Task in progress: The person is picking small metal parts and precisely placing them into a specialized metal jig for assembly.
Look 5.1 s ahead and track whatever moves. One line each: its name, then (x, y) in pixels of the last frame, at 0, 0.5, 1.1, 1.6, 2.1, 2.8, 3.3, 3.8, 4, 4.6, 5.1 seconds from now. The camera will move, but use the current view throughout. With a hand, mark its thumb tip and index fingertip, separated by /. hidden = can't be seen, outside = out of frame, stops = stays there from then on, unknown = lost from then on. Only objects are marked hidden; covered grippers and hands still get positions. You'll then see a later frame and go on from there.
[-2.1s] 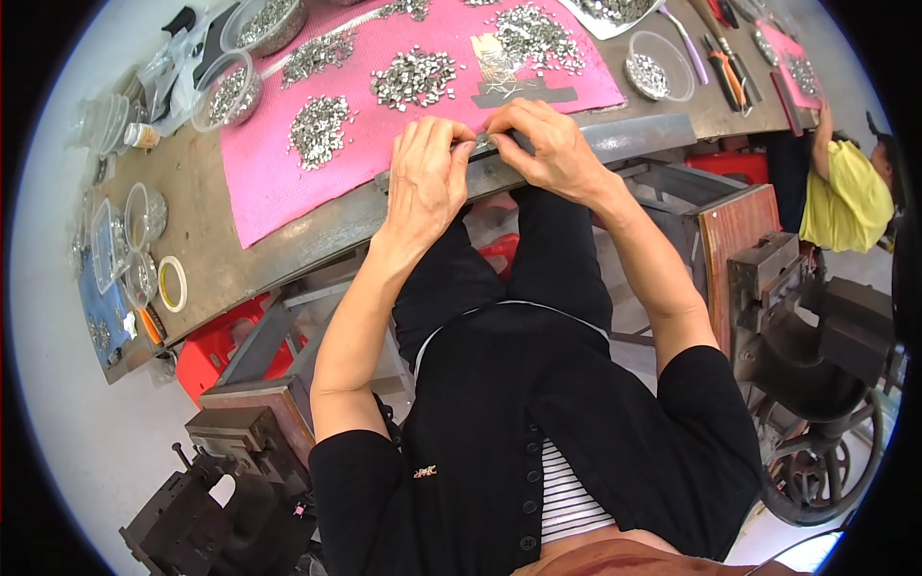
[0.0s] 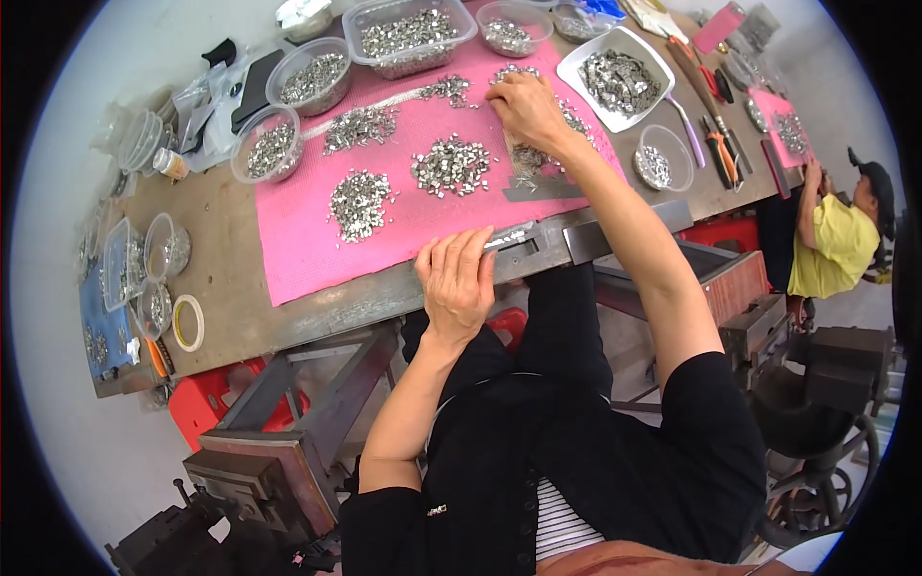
small silver metal link: hidden (481, 103) (498, 232) (492, 226) (501, 228) hidden hidden hidden hidden hidden hidden
small silver metal link: hidden hidden hidden hidden hidden hidden hidden (491, 182) (481, 195) (493, 230) (497, 231)
thin metal pin: hidden hidden hidden hidden hidden hidden hidden hidden (540, 178) (551, 167) (530, 212)
left hand: (490, 253)/(485, 226) (487, 251)/(483, 225) (486, 248)/(477, 219) (481, 239)/(474, 212) (482, 240)/(474, 215) (495, 212)/(491, 200) (505, 181)/(498, 175) (489, 185)/(483, 179) (480, 203)/(477, 187) (486, 232)/(483, 224) (491, 233)/(488, 227)
right hand: (489, 102)/(488, 99) (481, 107)/(489, 105) (502, 236)/(506, 226) (498, 229)/(501, 222) (506, 231)/(505, 216) (546, 193)/(539, 183) (556, 191)/(551, 182) (556, 173)/(548, 166) (548, 179)/(548, 169) (557, 173)/(563, 165) (537, 211)/(533, 206)

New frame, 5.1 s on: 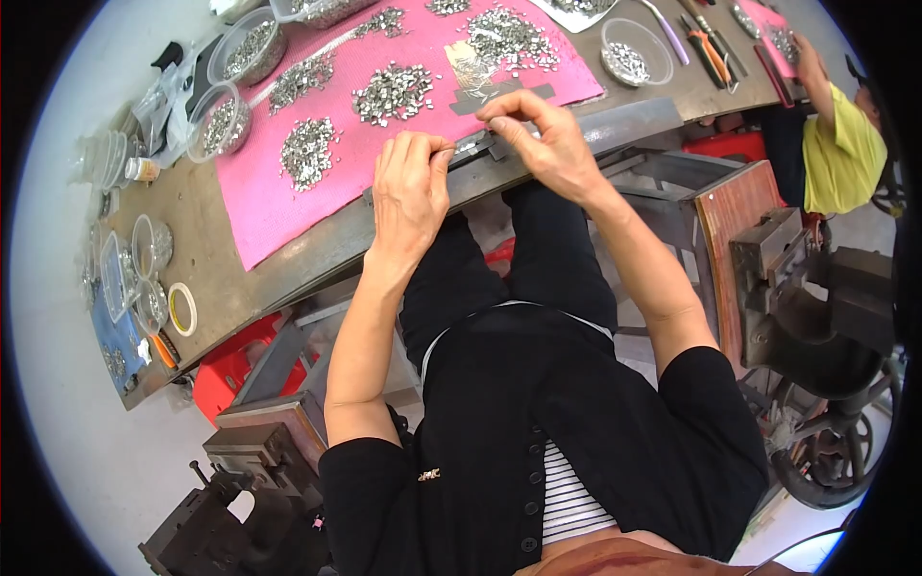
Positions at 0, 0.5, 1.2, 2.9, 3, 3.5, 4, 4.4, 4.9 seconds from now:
thin metal pin: (486, 122) (465, 140) hidden hidden hidden hidden hidden hidden hidden
left hand: (446, 152)/(441, 146) (446, 169)/(432, 141) stops
right hand: (492, 121)/(488, 116) (472, 141)/(472, 135) (477, 154)/(470, 140) (467, 144)/(466, 137) (467, 145)/(466, 138) (470, 146)/(464, 138) (474, 145)/(466, 134) (482, 151)/(474, 140) (344, 66)/(344, 56)

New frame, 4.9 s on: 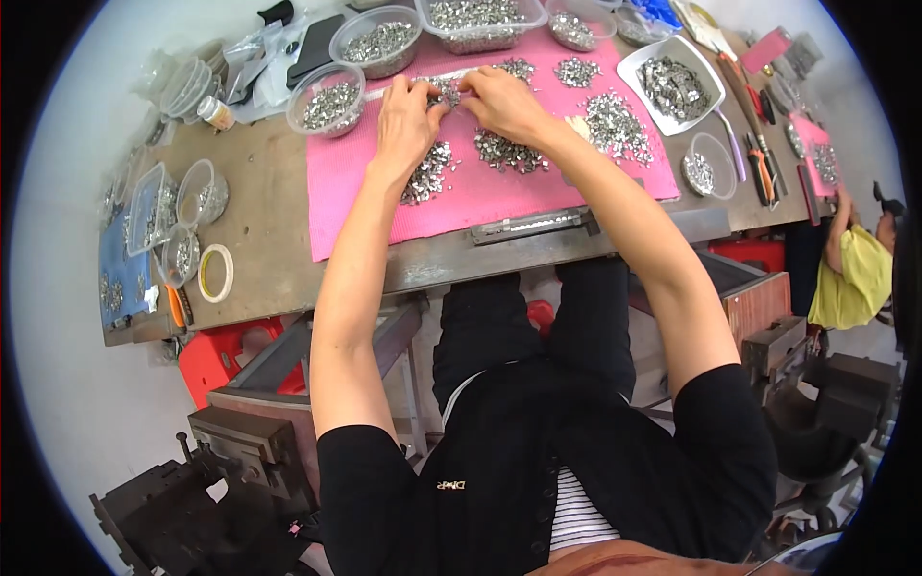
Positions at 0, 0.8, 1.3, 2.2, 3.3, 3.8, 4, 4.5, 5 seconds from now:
left hand: (440, 104)/(434, 91) (482, 187)/(483, 174) (478, 189)/(473, 180) (477, 198)/(474, 193) (508, 227)/(507, 217) (424, 130)/(419, 121) (411, 118)/(402, 115) (412, 114)/(406, 111) (506, 208)/(503, 202)
right hand: (465, 97)/(466, 88) (521, 188)/(522, 177) (529, 203)/(531, 194) (523, 208)/(522, 201) (530, 217)/(537, 208) (533, 203)/(532, 198) (499, 138)/(498, 137) (463, 123)/(464, 119) (541, 186)/(540, 177)

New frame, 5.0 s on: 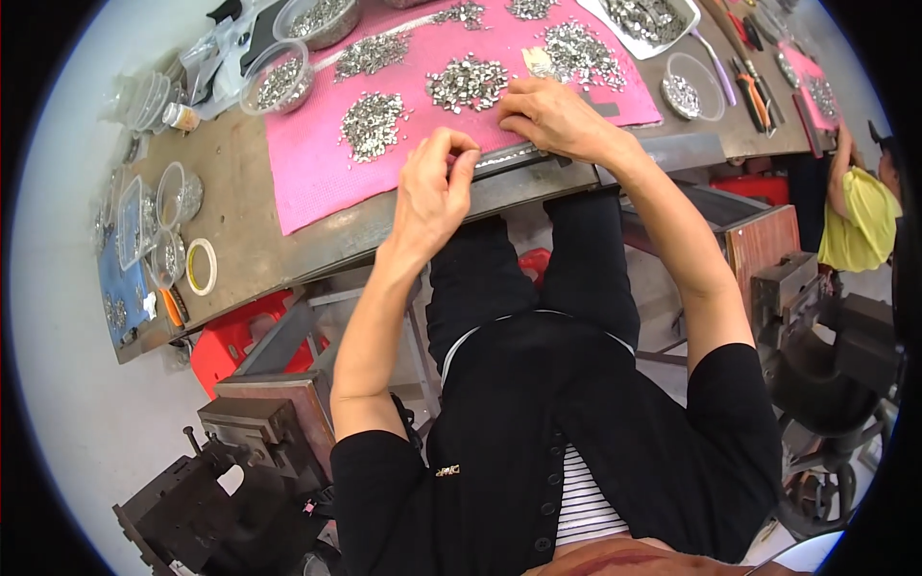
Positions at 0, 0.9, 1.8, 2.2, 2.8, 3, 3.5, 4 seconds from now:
small silver metal piece: (478, 151) (499, 157) hidden hidden hidden hidden hidden hidden
left hand: (469, 151)/(465, 145) (487, 165)/(487, 152) (395, 60)/(389, 57) (396, 64)/(390, 62) (452, 126)/(449, 121) (471, 128)/(468, 125) (477, 105)/(478, 106) (476, 98)/(478, 98)
right hand: (507, 124)/(505, 115) (510, 150)/(513, 140) (515, 161)/(511, 152) (509, 166)/(507, 156) (570, 122)/(568, 112) (590, 123)/(587, 115) unknown

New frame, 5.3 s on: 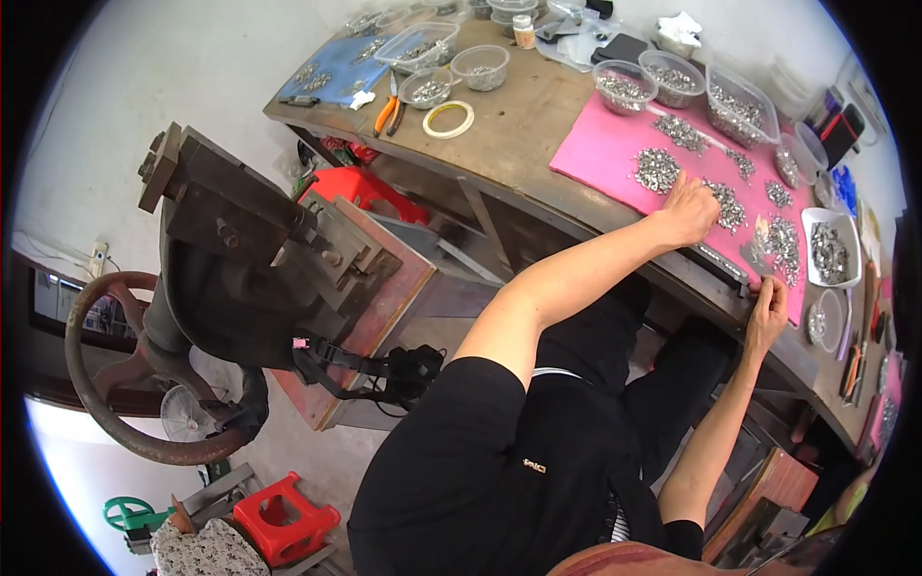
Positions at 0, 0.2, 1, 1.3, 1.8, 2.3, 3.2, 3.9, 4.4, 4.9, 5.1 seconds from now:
small silver metal piece: hidden hidden hidden hidden (709, 243) (711, 253) (709, 262) hidden hidden hidden hidden
left hand: (705, 221)/(703, 220) (705, 220)/(704, 220) (706, 223)/(704, 220) (706, 224)/(704, 221) (708, 239)/(707, 234) (706, 254)/(707, 247) (706, 261)/(707, 257) (690, 155)/(685, 150) (715, 244)/(715, 237) (707, 257)/(711, 251) (706, 259)/(712, 253)
right hand: (768, 279)/(762, 276) (769, 279)/(761, 279) (764, 276)/(761, 276) (763, 279)/(760, 280) (756, 274)/(753, 276) stops

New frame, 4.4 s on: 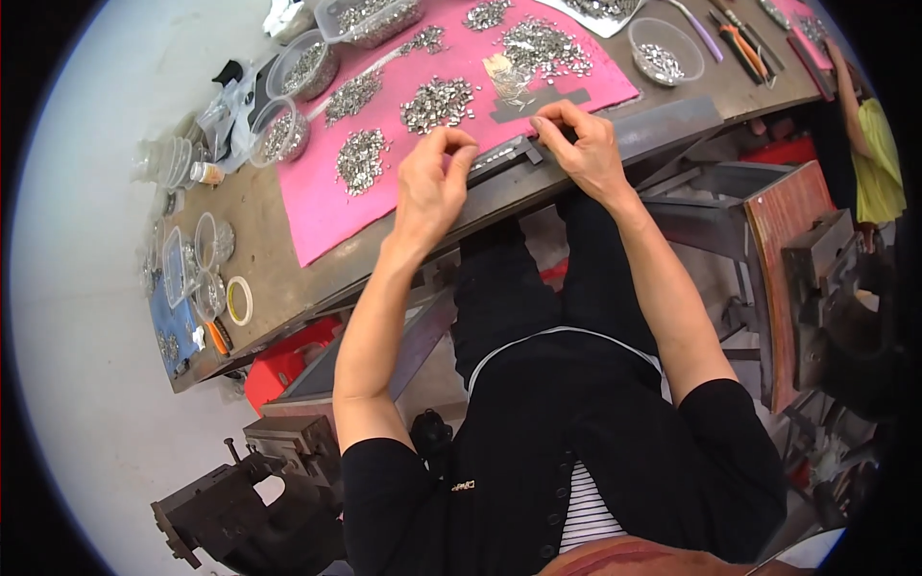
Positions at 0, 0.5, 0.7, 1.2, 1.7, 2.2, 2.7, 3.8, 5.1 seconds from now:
small silver metal piece: hidden hidden hidden hidden hidden hidden (485, 90) (504, 88) hidden
left hand: (468, 147)/(463, 141) (477, 164)/(473, 156) (478, 167)/(474, 158) (417, 129)/(416, 123) (381, 102)/(381, 93) (378, 105)/(373, 107) (478, 92)/(475, 81) (498, 96)/(498, 79) (653, 209)/(669, 211)

